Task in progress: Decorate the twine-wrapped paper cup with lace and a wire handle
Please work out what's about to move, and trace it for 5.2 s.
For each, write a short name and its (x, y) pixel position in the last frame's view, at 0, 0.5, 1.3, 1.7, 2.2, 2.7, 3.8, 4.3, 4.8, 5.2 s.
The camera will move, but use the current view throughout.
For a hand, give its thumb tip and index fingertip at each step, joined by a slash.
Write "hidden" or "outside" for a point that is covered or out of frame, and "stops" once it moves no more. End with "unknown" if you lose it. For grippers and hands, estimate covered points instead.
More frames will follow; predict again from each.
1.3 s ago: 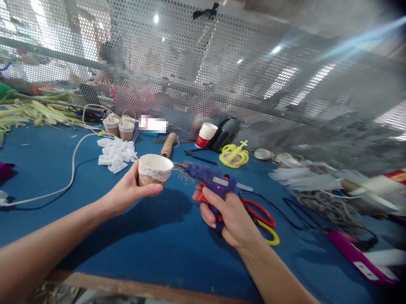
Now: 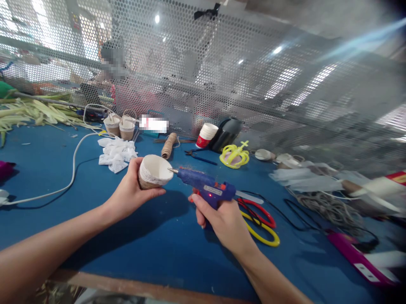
twine-wrapped paper cup with lace trim: (155, 172) (155, 171) (156, 174) (158, 177) (158, 177) (161, 181) (163, 193) (160, 204) (160, 197) (159, 181)
blue hot glue gun: (211, 186) (214, 185) (211, 186) (212, 186) (213, 188) (226, 183) (228, 185) (225, 189) (223, 189) (219, 188)
left hand: (164, 188)/(151, 163) (161, 187)/(149, 161) (160, 189)/(152, 163) (160, 192)/(155, 165) (160, 191)/(155, 165) (165, 201)/(164, 171) (159, 210)/(170, 181) (148, 205)/(172, 197) (150, 203)/(171, 188) (161, 197)/(162, 171)
right hand: (193, 191)/(196, 212) (196, 192)/(202, 215) (195, 196)/(210, 221) (198, 197)/(213, 218) (198, 201)/(215, 222) (209, 194)/(208, 203) (211, 196)/(212, 204) (210, 202)/(211, 207) (208, 202)/(210, 210) (206, 202)/(222, 223)

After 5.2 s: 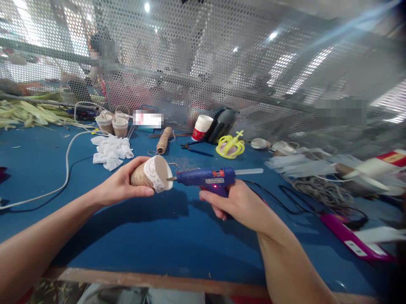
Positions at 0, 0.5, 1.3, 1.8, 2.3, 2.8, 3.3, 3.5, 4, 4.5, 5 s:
twine-wrapped paper cup with lace trim: (152, 175) (158, 172) (151, 168) (156, 171) (153, 165) (157, 173) (153, 169) (155, 169) (155, 169) (155, 170) (156, 174)
blue hot glue gun: (212, 178) (216, 173) (213, 176) (219, 172) (215, 175) (219, 172) (213, 177) (220, 173) (214, 175) (224, 170) (217, 175)
left hand: (154, 191)/(156, 165) (144, 166)/(158, 159) (146, 172)/(149, 157) (151, 185)/(156, 159) (144, 166)/(149, 152) (151, 192)/(158, 165) (151, 187)/(152, 156) (153, 189)/(154, 155) (144, 163)/(153, 157) (151, 187)/(155, 158) (151, 195)/(155, 168)
right hand: (199, 193)/(216, 212) (202, 184)/(212, 204) (198, 190)/(214, 210) (203, 183)/(215, 207) (200, 189)/(210, 208) (203, 183)/(207, 199) (199, 191)/(208, 207) (203, 185)/(211, 203) (199, 187)/(215, 209) (206, 181)/(208, 196) (202, 188)/(216, 207)

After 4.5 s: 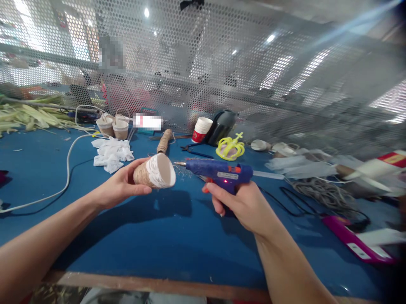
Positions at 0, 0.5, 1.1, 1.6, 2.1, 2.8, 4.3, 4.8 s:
twine-wrapped paper cup with lace trim: (155, 172) (157, 177) (144, 162) (132, 153) (136, 154) (141, 157) (186, 155) (188, 158)
blue hot glue gun: (224, 172) (218, 178) (220, 163) (194, 175) (189, 183) (191, 193) stops
left hand: (151, 190)/(156, 161) (152, 197)/(156, 171) (150, 173)/(146, 158) (143, 164)/(136, 149) (145, 166)/(137, 150) (148, 169)/(141, 153) (173, 149)/(162, 140) (154, 136)/(153, 133)
right hand: (206, 184)/(209, 199) (203, 190)/(216, 210) (206, 178)/(206, 181) (190, 183)/(194, 187) (187, 188)/(193, 199) (200, 157)/(201, 153) (186, 163)/(184, 149) (198, 141)/(193, 135)

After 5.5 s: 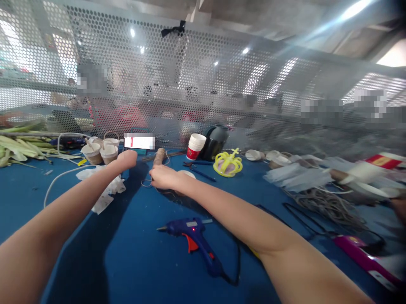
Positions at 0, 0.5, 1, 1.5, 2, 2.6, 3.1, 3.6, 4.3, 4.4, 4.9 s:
thin metal wire: hidden hidden (147, 245) (188, 223) (185, 279) (175, 301) outside outside outside outside (179, 292)
right hand: (151, 184)/(152, 181) (140, 170)/(141, 178) (206, 185)/(197, 184) (260, 191)/(247, 188) (193, 258)/(192, 252) (175, 278)/(178, 270) (176, 278)/(178, 285) (170, 282)/(168, 278) (178, 296)/outside (174, 295)/(175, 299) (172, 289)/(179, 286)

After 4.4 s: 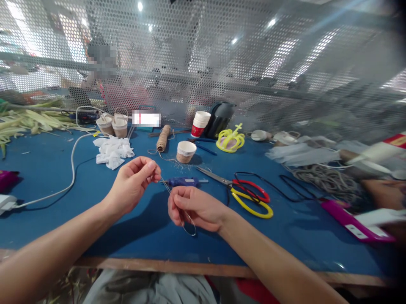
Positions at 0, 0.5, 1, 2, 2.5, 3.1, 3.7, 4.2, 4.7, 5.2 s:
thin metal wire: (179, 208) (176, 198) (172, 191) (166, 187) (166, 186) (161, 183) (162, 184) (162, 184) (159, 177) (164, 172)
left hand: (157, 162)/(154, 169) (158, 163)/(154, 167) (171, 178)/(170, 179) (161, 168)/(155, 173) (158, 166)/(153, 172) (154, 161)/(147, 166) (155, 163)/(149, 167) (154, 165)/(149, 169) (149, 158)/(143, 162) (155, 160)/(153, 172)
right hand: (173, 197)/(174, 206) (172, 195)/(177, 201) (172, 194)/(177, 200) (166, 206)/(170, 206) (167, 203)/(171, 208) (168, 200)/(172, 206) (166, 203)/(170, 205) (165, 202)/(173, 208) (171, 190)/(173, 198) (182, 184)/(184, 191)

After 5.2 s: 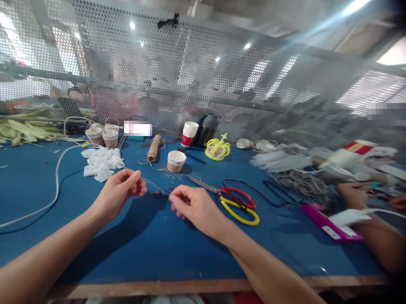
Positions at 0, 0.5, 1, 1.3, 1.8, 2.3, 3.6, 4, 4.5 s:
thin metal wire: (152, 184) (153, 189) (147, 187) (141, 182) (144, 187) (142, 201) (141, 209) (141, 208) (128, 229)
blue-handled pliers: (191, 154) (193, 144) (195, 137) (195, 134) (181, 164) (191, 179) (172, 199) stops
left hand: (143, 172)/(142, 184) (152, 191)/(154, 194) (148, 186)/(149, 191) (145, 183)/(145, 185) (151, 189)/(154, 187) (161, 198)/(159, 198) (157, 195)/(161, 208) (157, 193)/(160, 204) (155, 195)/(158, 209)
right hand: (171, 195)/(172, 203) (179, 152)/(177, 160) unknown

